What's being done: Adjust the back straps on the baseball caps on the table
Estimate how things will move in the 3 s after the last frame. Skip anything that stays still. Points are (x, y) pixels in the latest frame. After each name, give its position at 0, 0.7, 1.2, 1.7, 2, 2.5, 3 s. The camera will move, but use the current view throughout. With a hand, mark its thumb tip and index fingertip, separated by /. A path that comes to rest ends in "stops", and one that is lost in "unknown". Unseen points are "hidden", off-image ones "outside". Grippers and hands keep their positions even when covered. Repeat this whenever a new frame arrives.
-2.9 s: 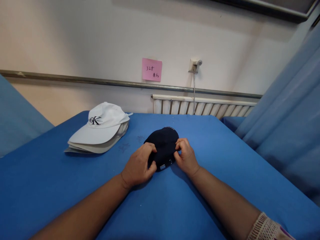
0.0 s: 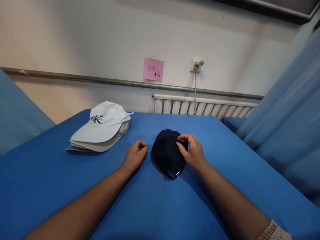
navy baseball cap: (169, 153) (175, 153) (173, 153) (182, 171) (178, 153) (166, 128) (192, 136)
left hand: (148, 148)/(147, 148) (152, 148)/(152, 145) (167, 129)/(163, 128) (157, 147)/(155, 150) (151, 142)/(153, 140) (160, 145)/(157, 144) (168, 145)/(165, 145)
right hand: (179, 143)/(179, 139) (191, 141)/(190, 139) (198, 133)/(198, 134) (200, 132)/(200, 133) (211, 131)/(212, 130) (165, 149)/(166, 150) (171, 146)/(168, 152)

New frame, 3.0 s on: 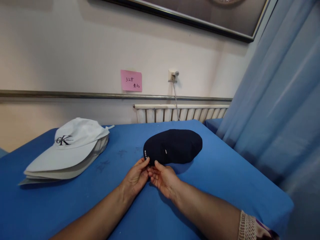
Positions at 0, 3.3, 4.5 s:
navy baseball cap: (173, 147) (193, 125) (193, 125)
white CK baseball cap: (71, 142) (71, 142) (46, 133)
left hand: (151, 159)/(148, 160) (156, 172)/(158, 173) (44, 161)/(29, 150)
right hand: (155, 160)/(152, 167) (156, 165)/(154, 160) (144, 187)/(138, 184)

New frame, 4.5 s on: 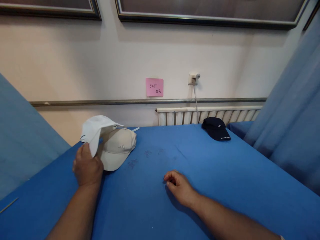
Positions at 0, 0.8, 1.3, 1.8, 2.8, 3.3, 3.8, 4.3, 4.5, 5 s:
white CK baseball cap: (97, 131) (174, 144) (172, 149) (176, 149) (173, 148) (173, 149) (172, 148) (169, 148) stops
left hand: (97, 153)/(88, 144) (148, 157)/(155, 149) unknown
right hand: (169, 184)/(164, 181) (208, 142)/(200, 143) (183, 158)/(186, 160) (176, 167)/(179, 171) (192, 160)/(192, 161) (192, 163)/(191, 162) (188, 163)/(190, 163) (185, 161)/(186, 162) (183, 163)/(184, 163) (183, 164)/(183, 164)

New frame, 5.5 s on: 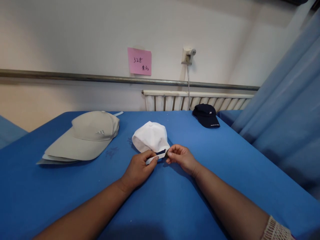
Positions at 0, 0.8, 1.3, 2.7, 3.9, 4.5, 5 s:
left hand: (158, 158)/(157, 163) (158, 157)/(157, 162) (160, 158)/(159, 163) (158, 159)/(159, 164) (159, 163)/(164, 155) (155, 159)/(157, 154) (156, 160)/(158, 155)
right hand: (167, 155)/(169, 154) (167, 164)/(170, 156) (174, 163)/(170, 161) (167, 158)/(169, 157) (161, 160)/(164, 161) (167, 149)/(168, 153) (162, 155)/(160, 157)

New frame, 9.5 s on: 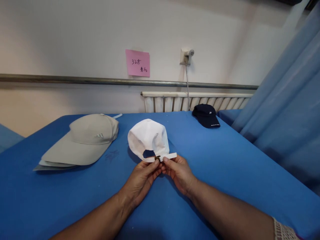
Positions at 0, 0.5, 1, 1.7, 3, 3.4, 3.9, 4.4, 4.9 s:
right hand: (164, 158)/(162, 159) (165, 156)/(165, 160) (167, 155)/(165, 160) (163, 159)/(163, 160) (162, 159)/(163, 158) (164, 157)/(164, 159) (166, 156)/(167, 160) (168, 154)/(169, 159) (164, 156)/(164, 160)

